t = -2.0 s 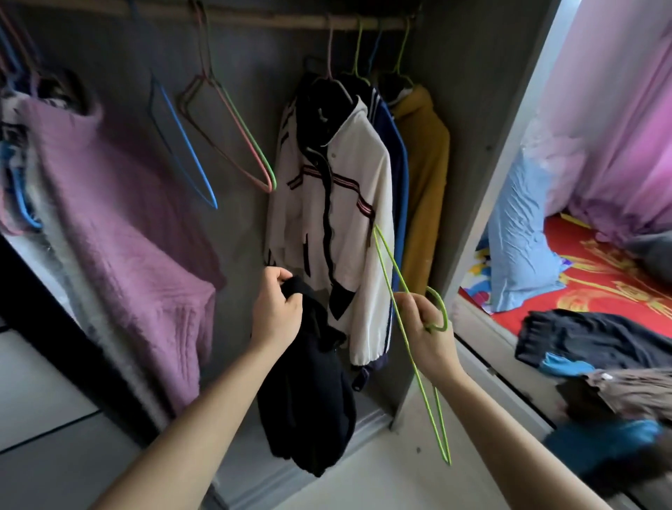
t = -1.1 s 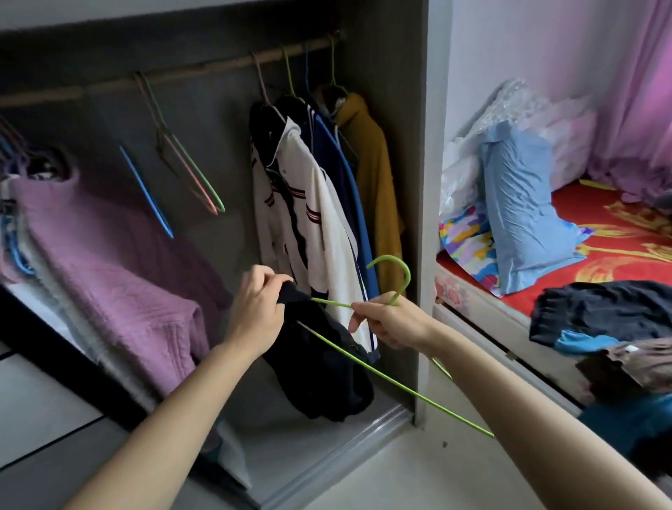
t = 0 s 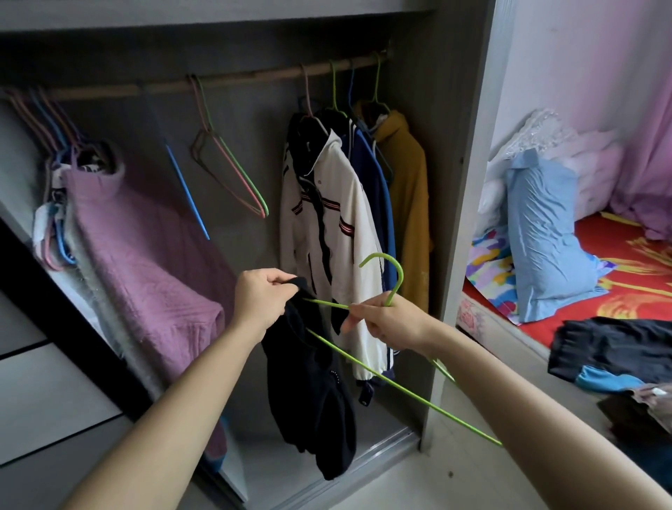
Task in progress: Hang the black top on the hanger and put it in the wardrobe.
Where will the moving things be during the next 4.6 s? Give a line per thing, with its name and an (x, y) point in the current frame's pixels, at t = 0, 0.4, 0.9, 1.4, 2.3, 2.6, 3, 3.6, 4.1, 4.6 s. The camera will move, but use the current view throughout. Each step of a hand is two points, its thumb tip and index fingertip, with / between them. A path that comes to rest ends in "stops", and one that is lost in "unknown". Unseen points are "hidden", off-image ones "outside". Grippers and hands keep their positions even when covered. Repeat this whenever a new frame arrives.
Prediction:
black top: (307, 379) (332, 359) (311, 349) (319, 375) (326, 371) (321, 390) (347, 370) (353, 367) (373, 389) (347, 346)
lime-green hanger: (386, 336) (389, 328) (365, 262) (340, 277) (335, 260) (332, 280) (313, 270) (331, 285) (338, 288) (310, 274)
left hand: (292, 288)/(298, 280) (315, 264)/(319, 259) (277, 240)/(281, 250) (321, 258)/(317, 277) (312, 241)/(305, 263) (314, 260)/(305, 274) (297, 262)/(285, 276) (313, 281)/(325, 278) (349, 273)/(347, 291) (308, 260)/(303, 266)
right hand: (351, 302)/(344, 328) (359, 286)/(349, 304) (416, 255)/(405, 270) (394, 272)/(391, 265) (377, 351)/(385, 342) (375, 381)/(392, 379) (425, 280)/(413, 295) (459, 278)/(453, 280) (469, 285)/(462, 285) (432, 320)/(438, 264)

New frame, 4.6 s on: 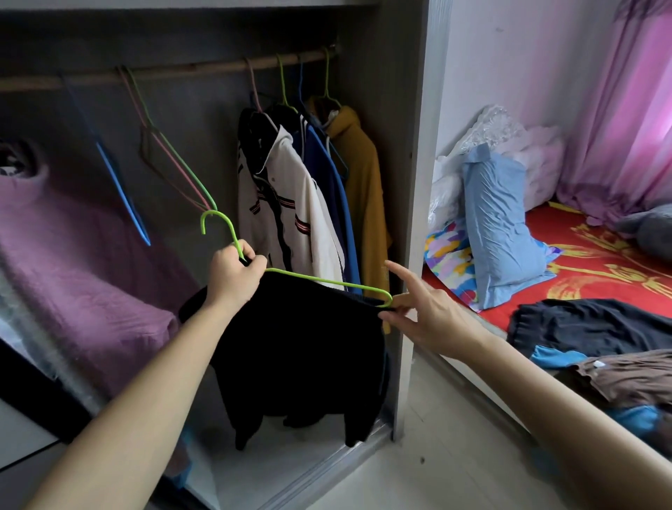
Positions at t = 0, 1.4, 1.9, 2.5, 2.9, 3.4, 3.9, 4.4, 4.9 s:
black top: (299, 347) (312, 345) (327, 367) (313, 318) (271, 344) (311, 326) (306, 322) (275, 297) (327, 289)
lime-green hanger: (257, 276) (299, 283) (328, 275) (305, 239) (307, 281) (297, 235) (296, 230) (275, 203) (282, 166)
left hand: (257, 261)/(251, 267) (327, 265)/(299, 273) (283, 263)/(284, 252) (256, 248)/(263, 245) (239, 236)/(249, 236) (243, 287)/(237, 259) (242, 272)/(242, 271) (192, 210)/(186, 232) (179, 171)/(187, 166)
right hand: (382, 315)/(386, 259) (332, 291)/(327, 279) (359, 280)/(356, 282) (334, 243)/(334, 242) (323, 300)/(325, 301) (322, 237)/(319, 241) (305, 253)/(298, 226) (297, 208)/(320, 215) (295, 159)/(319, 164)

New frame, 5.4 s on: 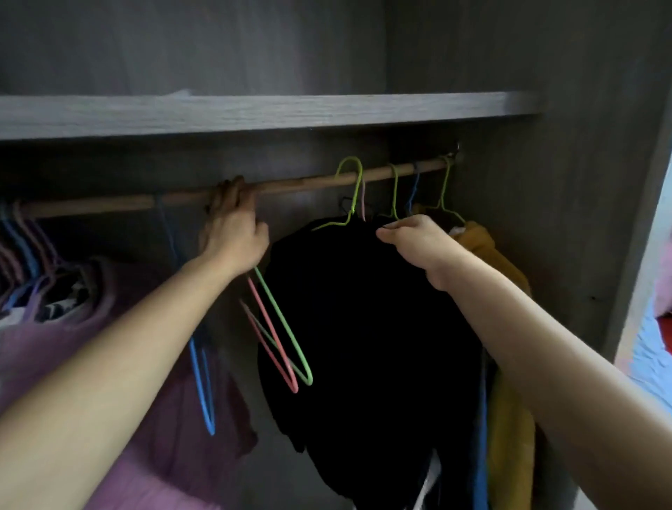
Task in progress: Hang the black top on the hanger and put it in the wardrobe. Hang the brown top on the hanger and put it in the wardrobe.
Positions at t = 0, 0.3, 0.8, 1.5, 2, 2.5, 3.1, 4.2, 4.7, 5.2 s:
black top: (368, 347) (330, 328) (343, 335) (341, 355) stops
lime-green hanger: (349, 216) (339, 198) (313, 213) stops
light green hanger: (275, 310) (268, 321) (271, 315) (245, 307) stops
pink hanger: (265, 321) (259, 325) (259, 325) (238, 323) stops
left hand: (259, 223)/(250, 187) (253, 230)/(252, 187) (250, 234)/(252, 186) (302, 353)/(292, 301) outside/(590, 419) unknown
right hand: (383, 232)/(373, 236) (342, 233)/(346, 229) (322, 251)/(323, 246) (415, 341)/(428, 297) outside unknown

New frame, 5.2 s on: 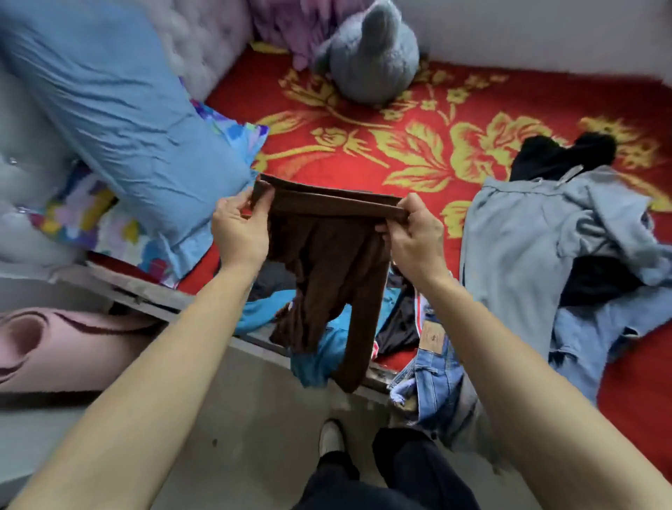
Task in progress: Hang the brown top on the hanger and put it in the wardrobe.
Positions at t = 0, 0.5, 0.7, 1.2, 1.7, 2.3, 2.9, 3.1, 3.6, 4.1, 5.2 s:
brown top: (328, 268) (213, 314) (192, 405) outside outside hidden hidden hidden hidden hidden outside
left hand: (268, 188)/(266, 199) outside outside unknown
right hand: (393, 222)/(393, 219) (234, 192)/(212, 189) (162, 319)/(123, 315) outside unknown

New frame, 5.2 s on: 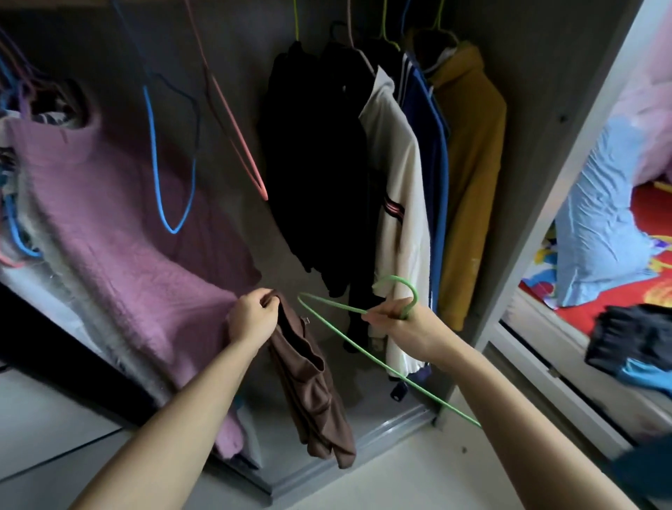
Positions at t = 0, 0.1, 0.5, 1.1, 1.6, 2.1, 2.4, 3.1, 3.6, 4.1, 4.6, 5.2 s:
brown top: (310, 384) (314, 383) (322, 369) (322, 358) (308, 362) (307, 303) (314, 319) (326, 342) (328, 312) (330, 338) (378, 327) (376, 308)
light green hanger: (397, 336) (402, 343) (378, 354) (368, 331) (363, 325) (368, 275) (355, 257) (373, 235) (311, 209) (318, 239) (357, 231) (382, 209)
left hand: (272, 298)/(274, 292) (275, 304)/(276, 297) (310, 304)/(318, 297) (310, 282)/(322, 282) (346, 292)/(356, 280) (310, 233)/(313, 234) (328, 224)/(341, 236) (380, 215)/(360, 236) (310, 191)/(302, 215) (328, 229)/(302, 251) (366, 226)/(351, 232) (337, 264)/(327, 258)
right hand: (369, 314)/(363, 321) (372, 322)/(369, 338) (350, 331)/(361, 348) (341, 295)/(343, 309) (360, 287)/(366, 311) (376, 241)/(369, 259) (388, 248)/(378, 264) (364, 306)/(371, 293) (400, 325)/(407, 317) (435, 263)/(443, 269) (388, 245)/(397, 250) (410, 228)/(410, 240)

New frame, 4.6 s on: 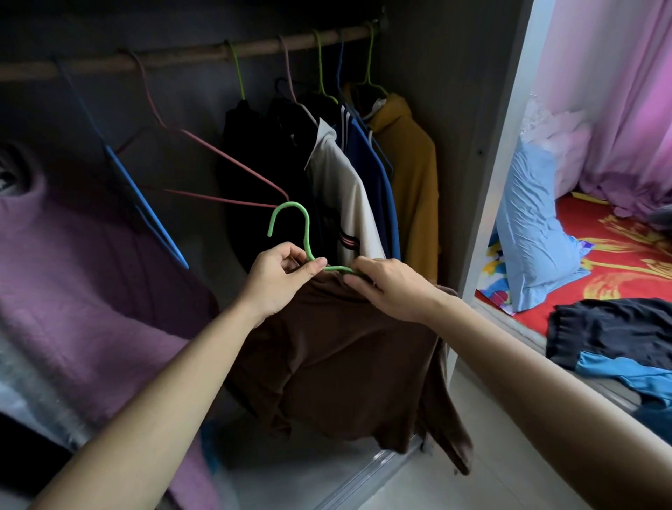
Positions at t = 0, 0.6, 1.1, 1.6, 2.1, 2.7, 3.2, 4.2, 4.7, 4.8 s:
brown top: (346, 358) (344, 338) (362, 350) (347, 356) (349, 347) (332, 374) (322, 371) (355, 364) (375, 344) (360, 329)
light green hanger: (317, 267) (338, 244) (365, 289) (342, 258) (337, 264) (351, 279) (328, 292) (338, 248) (325, 229) (315, 213)
left hand: (324, 262)/(311, 269) (303, 300)/(293, 295) (228, 287)/(230, 275) (235, 320)/(235, 300) (330, 267)/(331, 269) (342, 281)/(342, 280) (322, 298)/(322, 299) (270, 296)/(278, 283) (252, 173)/(250, 153) (233, 166)/(225, 160)
right hand: (347, 277)/(356, 281) (365, 259)/(367, 270) (382, 288)/(395, 306) (364, 251)/(387, 277) (388, 286)/(385, 263) (398, 278)/(403, 290) (377, 269)/(371, 275) (355, 246)/(354, 255) (340, 231)/(339, 245) (328, 218)/(327, 230)

